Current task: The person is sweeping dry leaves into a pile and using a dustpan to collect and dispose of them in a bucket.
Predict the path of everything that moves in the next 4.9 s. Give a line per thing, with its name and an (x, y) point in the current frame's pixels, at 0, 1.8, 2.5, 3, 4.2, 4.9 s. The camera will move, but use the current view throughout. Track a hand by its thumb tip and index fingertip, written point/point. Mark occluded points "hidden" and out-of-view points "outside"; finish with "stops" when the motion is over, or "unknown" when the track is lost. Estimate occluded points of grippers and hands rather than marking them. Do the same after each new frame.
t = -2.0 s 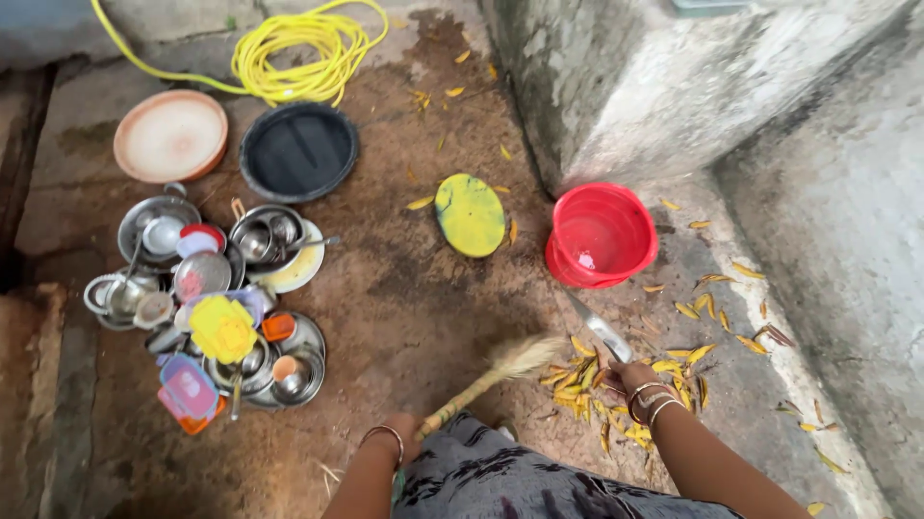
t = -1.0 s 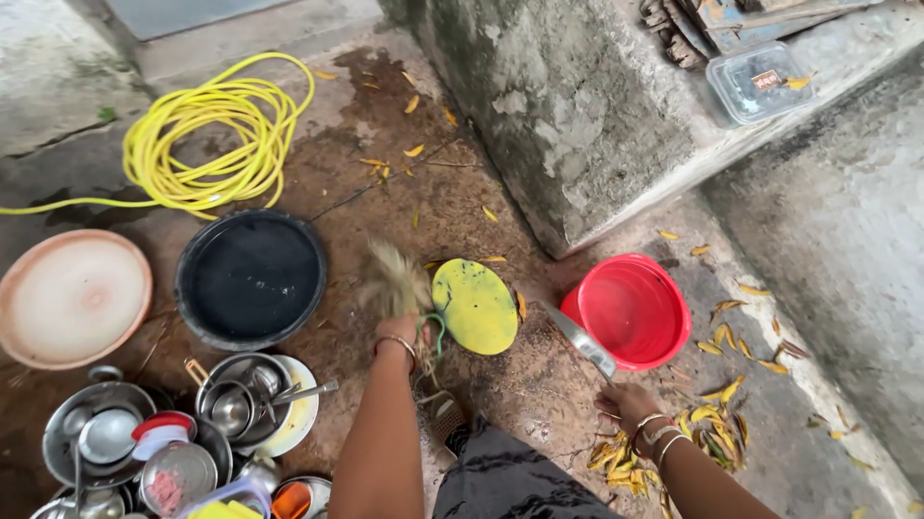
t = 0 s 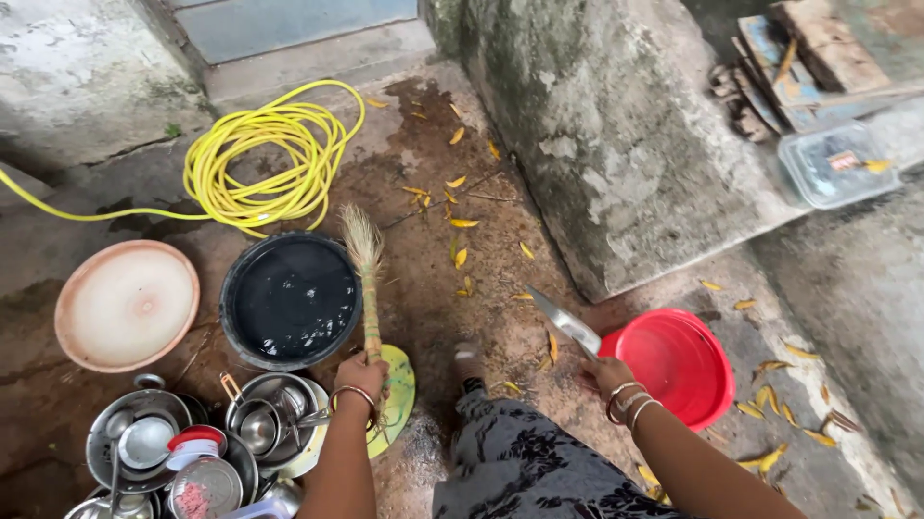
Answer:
straw hand broom: (368, 288) (379, 97) (472, 78) (420, 89) (477, 131) (478, 107)
steel dustpan: (567, 323) (567, 24) (539, 20) (540, 20) stops
small cluster of dry yellow leaves: (448, 202) (448, 202) (504, 115) (515, 82) (522, 137) (523, 161)
left hand: (385, 364)/(387, 358) (345, 175)/(337, 178) (431, 112)/(432, 115) (333, 125)/(341, 121) (384, 120)/(396, 134) (425, 120)/(427, 125)
right hand: (582, 359)/(581, 366) (639, 6)/outside (616, 14)/(620, 12) (613, 13)/(614, 9) (614, 15)/outside (615, 12)/outside

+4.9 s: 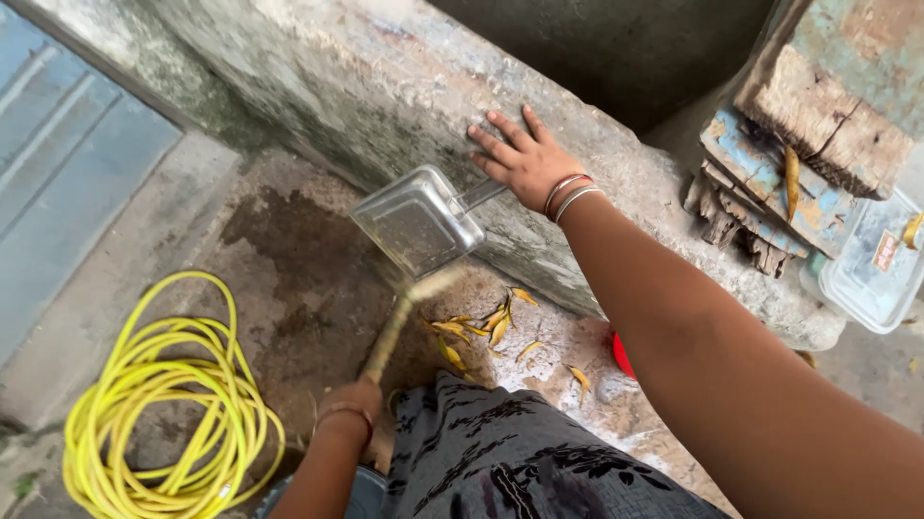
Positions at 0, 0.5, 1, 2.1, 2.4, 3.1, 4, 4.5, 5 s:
straw hand broom: (397, 317) (328, 312) (472, 344) (363, 496) (457, 465) (574, 498) outside outside outside
steel dustpan: (422, 221) (423, 212) (422, 229) (688, 415) (671, 422) (747, 486) (826, 497) (799, 506) outside
small cluster of dry yellow leaves: (476, 329) (476, 329) (502, 340) (567, 427) (567, 427) (567, 427) outside (667, 500) outside
left hand: (362, 405)/(362, 393) (280, 419)/(271, 414) (480, 447)/(469, 439) outside (489, 511)/(474, 504) outside outside outside outside
right hand: (513, 170)/(471, 154) (501, 164)/(469, 148) (506, 172)/(475, 158) (740, 488)/(731, 485) (723, 496)/(713, 494) outside outside outside outside

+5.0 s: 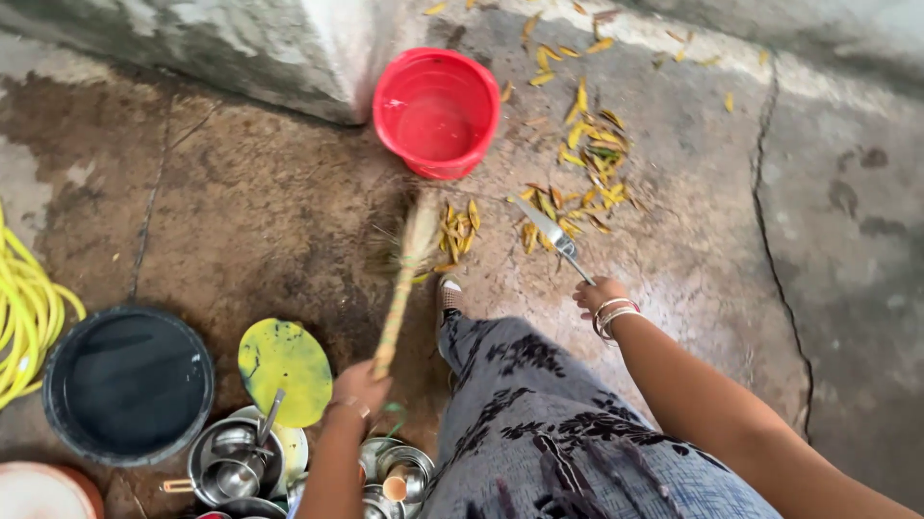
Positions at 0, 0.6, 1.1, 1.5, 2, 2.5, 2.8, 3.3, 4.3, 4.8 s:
straw hand broom: (404, 285) (458, 266) (600, 153) (567, 157) (606, 169) (579, 208) (584, 101) (677, 88) (727, 53) (867, 73)
steel dustpan: (546, 226) (645, 241) (679, 197) (682, 217) (692, 247) (715, 298) (707, 296) (777, 248) (844, 251) (841, 226)
pile of dry yellow leaves: (585, 173) (585, 173) (614, 154) (648, 123) (663, 87) (637, 111) (653, 66) outside outside (557, 69)
small cluster of dry yellow leaves: (455, 231) (486, 210) (618, 184) (620, 180) hidden hidden hidden hidden hidden hidden
left hand: (390, 378)/(383, 364) (479, 321)/(469, 322) (587, 215)/(583, 215) (559, 216)/(554, 217) (494, 209)/(501, 195) (522, 202)/(521, 204) (527, 113)/(529, 109) (596, 161)/(600, 131) (694, 101)/(686, 95) (824, 124)/(818, 107)
right hand: (582, 284)/(577, 289) (660, 305)/(652, 308) (685, 262)/(677, 266) (677, 277)/(669, 279) (651, 295)/(640, 296) (665, 341)/(652, 341) (661, 339)/(646, 340) (739, 295)/(724, 298) (822, 298)/(806, 301) (826, 268)/(808, 272)

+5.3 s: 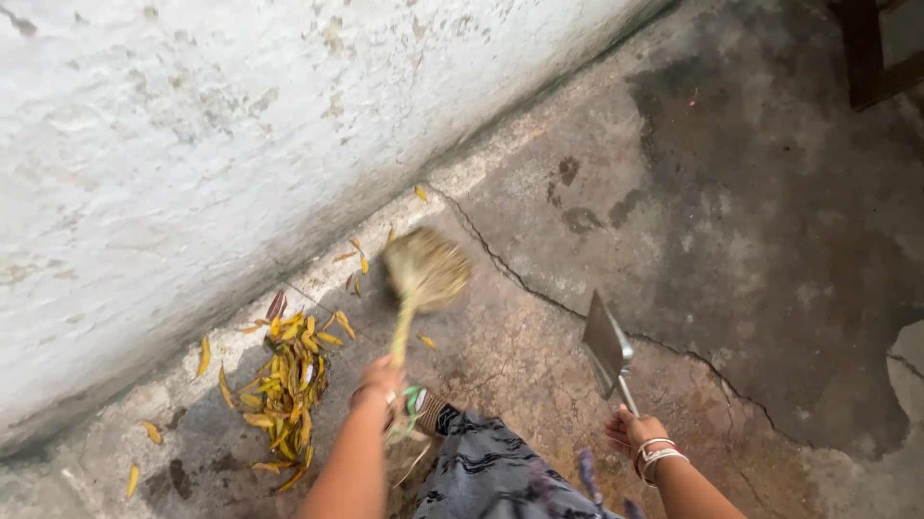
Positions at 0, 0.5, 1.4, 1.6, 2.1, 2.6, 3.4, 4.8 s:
straw hand broom: (407, 308) (478, 265) (415, 317) (477, 337) (421, 477) (363, 504) outside outside
steel dustpan: (606, 345) (602, 268) (548, 174) (504, 187) (491, 259) (425, 353) (302, 312) (288, 381)
pile of dry yellow leaves: (286, 389) (286, 389) (317, 392) (269, 385) stops
left hand: (403, 369)/(399, 355) (504, 360)/(507, 344) (509, 373)/(498, 361) (518, 419)/(513, 405) outside unknown
right hand: (623, 406)/(614, 417) (624, 322)/(618, 334) (585, 197)/(588, 210) (550, 205)/(555, 216) (541, 270)/(547, 281) (478, 358)/(489, 367) (354, 318)/(371, 324) (339, 410)/(355, 418)

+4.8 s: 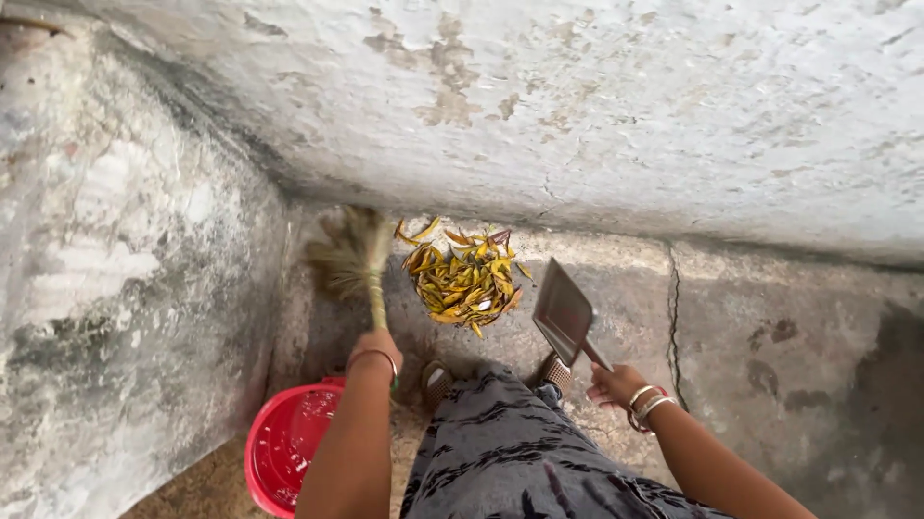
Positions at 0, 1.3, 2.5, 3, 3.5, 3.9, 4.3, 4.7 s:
straw hand broom: (372, 285) (537, 492) (42, 439) (31, 463) (169, 440) (348, 418) (528, 452) (631, 454)
steel dustpan: (563, 311) (529, 349) outside outside (118, 299) (379, 283) (597, 317) (706, 323)
small yellow leaf: hidden outside outside outside outside (31, 482) hidden hidden
long orange-brown leaf: hidden outside outside outside outside (75, 381) (388, 308) hidden
left hand: (391, 350)/(383, 343) (540, 503)/(525, 468) outside outside outside (105, 400)/(102, 392) (368, 287)/(361, 271) (394, 305)/(398, 291)
right hand: (591, 364)/(591, 379) (539, 435)/(506, 409) (12, 415)/(19, 412) outside/(2, 426) (156, 394)/(147, 400) (362, 370)/(346, 375) (559, 413)/(545, 409) (667, 417)/(644, 417)

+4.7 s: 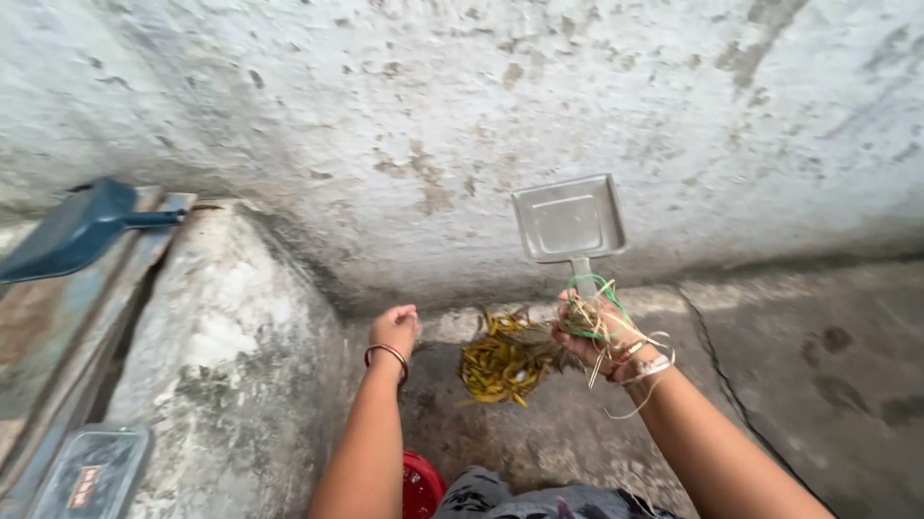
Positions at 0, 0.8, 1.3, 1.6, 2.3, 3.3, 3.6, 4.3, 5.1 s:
straw hand broom: (570, 329) (470, 279) (470, 304) (484, 301) (569, 331) (879, 345) outside outside outside
steel dustpan: (569, 219) (448, 206) (475, 243) (472, 240) (550, 234) outside outside outside outside
thin brown leaf: (206, 208) (206, 208) (254, 211) (284, 213) hidden hidden hidden hidden hidden
left hand: (411, 314)/(413, 306) (275, 238)/(249, 230) (248, 215)/(211, 215) (315, 231)/(295, 224) (551, 307)/(561, 331) (883, 320)/(891, 344) outside outside outside
right hand: (581, 292)/(567, 298) (483, 254)/(469, 262) (496, 302)/(495, 297) (491, 294)/(488, 295) (569, 322)/(563, 315) outside outside outside outside

